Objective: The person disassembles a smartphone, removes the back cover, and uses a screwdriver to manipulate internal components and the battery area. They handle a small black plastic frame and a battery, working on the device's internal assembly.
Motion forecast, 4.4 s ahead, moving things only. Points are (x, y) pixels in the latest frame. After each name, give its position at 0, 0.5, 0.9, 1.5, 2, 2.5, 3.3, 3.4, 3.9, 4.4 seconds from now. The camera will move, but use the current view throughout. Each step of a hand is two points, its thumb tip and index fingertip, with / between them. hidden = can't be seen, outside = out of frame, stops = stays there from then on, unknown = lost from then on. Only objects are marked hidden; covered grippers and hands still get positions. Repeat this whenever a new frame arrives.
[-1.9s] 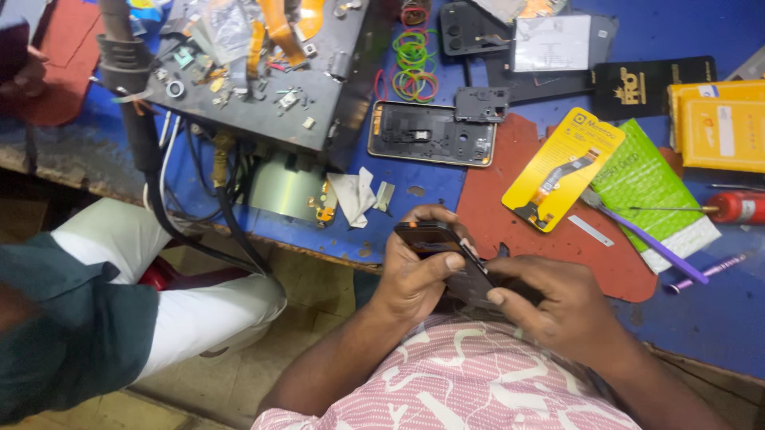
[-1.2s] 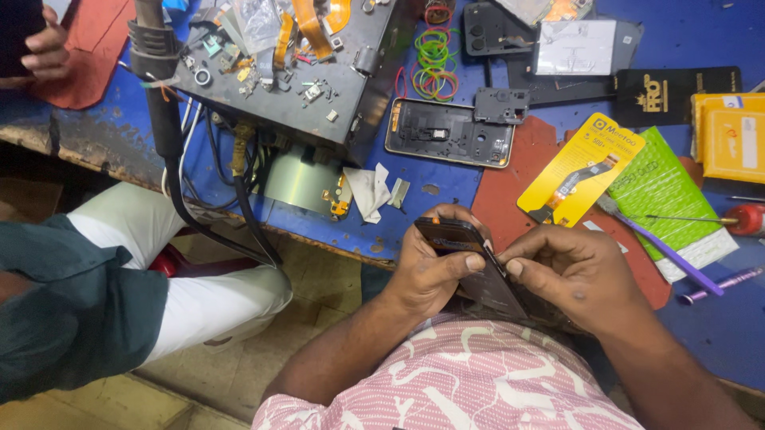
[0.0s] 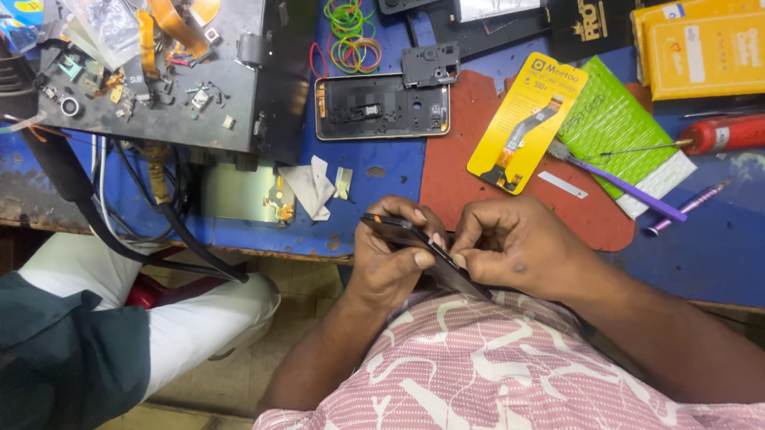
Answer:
smartphone with exposed battery: (428, 254) (437, 249) (447, 248) (465, 242) (470, 230) (475, 224) (474, 221) (475, 221) (475, 221) (462, 200)
left hand: (429, 258)/(417, 218) (441, 253)/(429, 216) (451, 253)/(440, 217) (476, 245)/(471, 205) (480, 231)/(476, 189) (477, 230)/(475, 193) (476, 227)/(473, 190) (475, 227)/(474, 190) (477, 226)/(472, 193) (470, 188)/(456, 161)
right hand: (459, 264)/(464, 262) (472, 262)/(478, 259) (481, 265)/(487, 262) (511, 250)/(518, 242) (522, 232)/(529, 232) (526, 222)/(535, 224) (529, 219)/(533, 217) (528, 217)/(534, 216) (530, 221)/(535, 219) (518, 199)/(512, 189)

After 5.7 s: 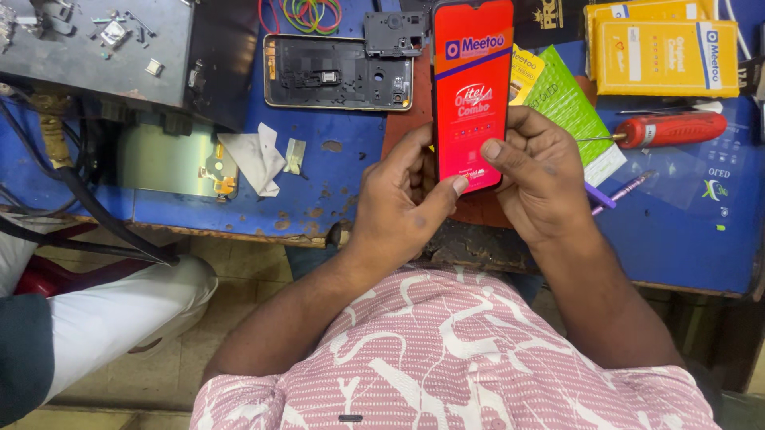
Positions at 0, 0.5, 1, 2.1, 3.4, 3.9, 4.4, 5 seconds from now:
smartphone with exposed battery: (472, 96) (469, 106) (468, 120) (528, 152) (340, 247) (337, 242) (343, 231) (354, 218)
yellow flex cable package: (522, 74) (522, 74) (522, 74) (522, 74) (516, 111) hidden hidden outside
green bubble-wrap packet: (571, 113) (571, 113) (571, 113) (571, 113) (571, 113) (571, 113) (571, 113) (625, 89)
purple toothbrush: (593, 191) (593, 191) (593, 191) (593, 191) (593, 191) (593, 191) (593, 191) (599, 127)
red-handled screwdriver: (654, 130) (654, 130) (654, 130) (654, 130) (654, 130) (654, 130) (654, 130) (725, 132)
left hand: (463, 180)/(454, 127) (471, 189)/(454, 130) (482, 205)/(458, 137) (481, 218)/(476, 176) (343, 206)/(350, 176) (339, 198)/(344, 168) (352, 185)/(351, 152) (369, 177)/(372, 152)
right hand: (491, 145)/(489, 118) (487, 146)/(467, 123) (480, 155)/(459, 139) (504, 211)/(521, 184) (479, 196)/(486, 140) (634, 142)/(649, 107) unknown

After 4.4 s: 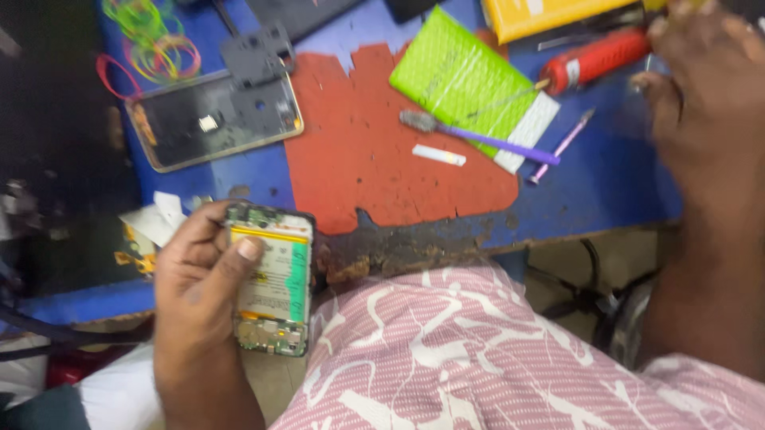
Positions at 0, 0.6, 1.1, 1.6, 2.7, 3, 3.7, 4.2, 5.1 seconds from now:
smartphone with exposed battery: (273, 281) (278, 266) (307, 243) (354, 214) (366, 204) (366, 204) (366, 204) (359, 193) (362, 192)
small black plastic speaker frame: (201, 125) (201, 125) (201, 125) (201, 125) (201, 125) (201, 125) (277, 185) (454, 150) (423, 173)
green bubble-wrap packet: (473, 87) (507, 37) (549, 91) stops
purple toothbrush: (480, 139) (497, 88) (552, 84) stops
red-handled screwdriver: (578, 68) (655, 43) (650, 62) (650, 62) (650, 62) (650, 62) (650, 62) (650, 62) hidden
thin silver cutter blade: (439, 155) (439, 155) (413, 171) (494, 133) (442, 167) (440, 168) (438, 170) (416, 155) (416, 155)
left hand: (253, 241)/(248, 203) (264, 228)/(267, 196) (308, 214)/(306, 192) (363, 197)/(370, 169) (228, 222)/(223, 204) (180, 179)/(173, 156) (269, 197)/(261, 189) (371, 212)/(370, 198) (393, 219)/(373, 182)

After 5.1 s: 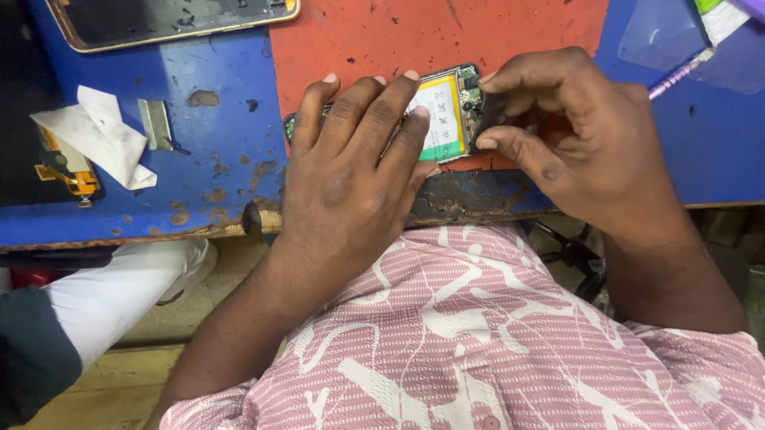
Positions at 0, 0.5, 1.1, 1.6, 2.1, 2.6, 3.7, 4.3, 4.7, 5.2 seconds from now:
small black plastic speaker frame: (491, 113) (476, 113) (491, 122) (489, 147) (479, 158) (493, 156) (572, 106) (539, 117) (482, 127) (470, 123)
left hand: (435, 169)/(418, 116) (435, 168)/(416, 117) (433, 168)/(416, 117) (422, 171)/(451, 101) (424, 184)/(456, 99) (428, 181)/(459, 99) (427, 179)/(462, 98) (426, 177)/(468, 90) (419, 172)/(462, 93) (426, 178)/(444, 84)
right hand: (485, 129)/(498, 78) (471, 138)/(473, 81) (489, 139)/(503, 95) (484, 147)/(515, 138) (485, 156)/(506, 157) (491, 164)/(517, 171) (572, 117)/(613, 67) (536, 126)/(582, 72) (488, 134)/(496, 97) (474, 149)/(470, 79)

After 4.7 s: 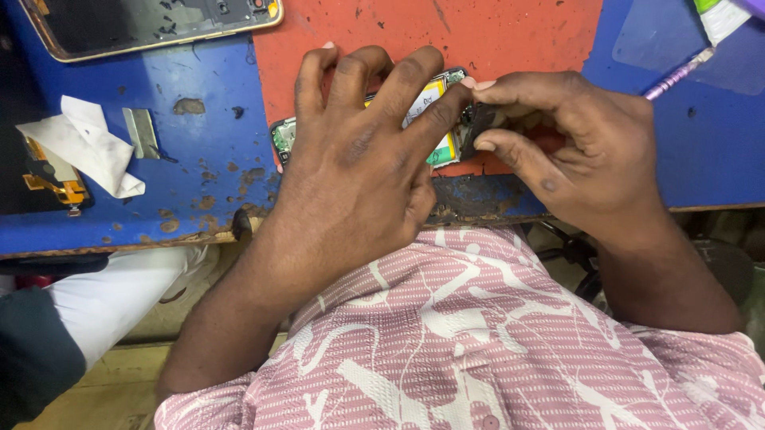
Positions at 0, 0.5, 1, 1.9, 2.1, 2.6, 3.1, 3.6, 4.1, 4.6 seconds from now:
left hand: (414, 171)/(456, 89) (422, 177)/(437, 79) (420, 178)/(437, 97) (422, 178)/(432, 96) (426, 173)/(437, 93) (431, 174)/(439, 90) (430, 172)/(440, 88) (428, 174)/(437, 91) (427, 174)/(434, 91) (426, 178)/(430, 117)
right hand: (484, 131)/(492, 92) (471, 146)/(464, 74) (469, 157)/(465, 87) (468, 169)/(485, 66) (473, 178)/(481, 63) (480, 172)/(477, 60) (486, 162)/(467, 60) (483, 170)/(476, 60) (493, 164)/(470, 86) (492, 119)/(466, 92)

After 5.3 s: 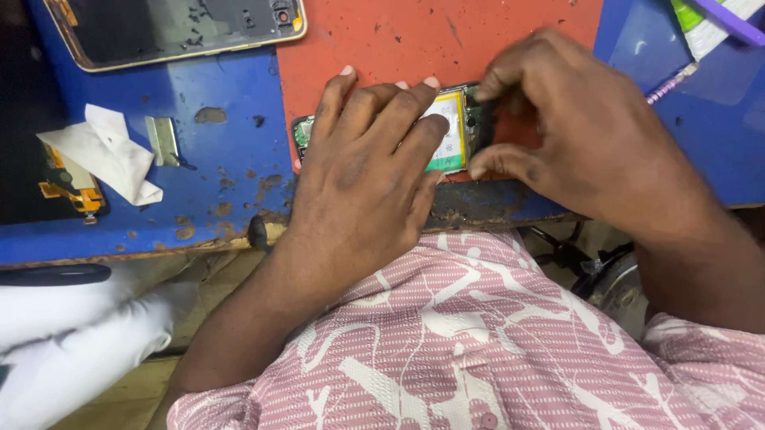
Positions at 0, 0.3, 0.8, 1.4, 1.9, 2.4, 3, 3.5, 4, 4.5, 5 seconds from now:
small black plastic speaker frame: (482, 124) (578, 99) (499, 109) (537, 94) (528, 115) (523, 124) (521, 113) (502, 104) (488, 95) (482, 105) (502, 94)
left hand: (432, 179)/(438, 126) (435, 179)/(443, 122) (439, 175)/(446, 116) (450, 145)/(455, 109) (460, 99)/(467, 85) (450, 100)/(457, 92) (436, 109)/(460, 98) (431, 130)/(454, 104) (431, 132)/(453, 107) (445, 109)/(460, 86) (434, 132)/(463, 105)
right hand: (478, 162)/(498, 91) (563, 108)/(594, 55) (509, 115)/(518, 91) (547, 106)/(566, 78) (544, 128)/(561, 109) (536, 134)/(555, 112) (536, 120)/(550, 103) (515, 107)/(518, 88) (508, 97)/(508, 79) (504, 104)/(505, 87) (523, 96)/(526, 80)

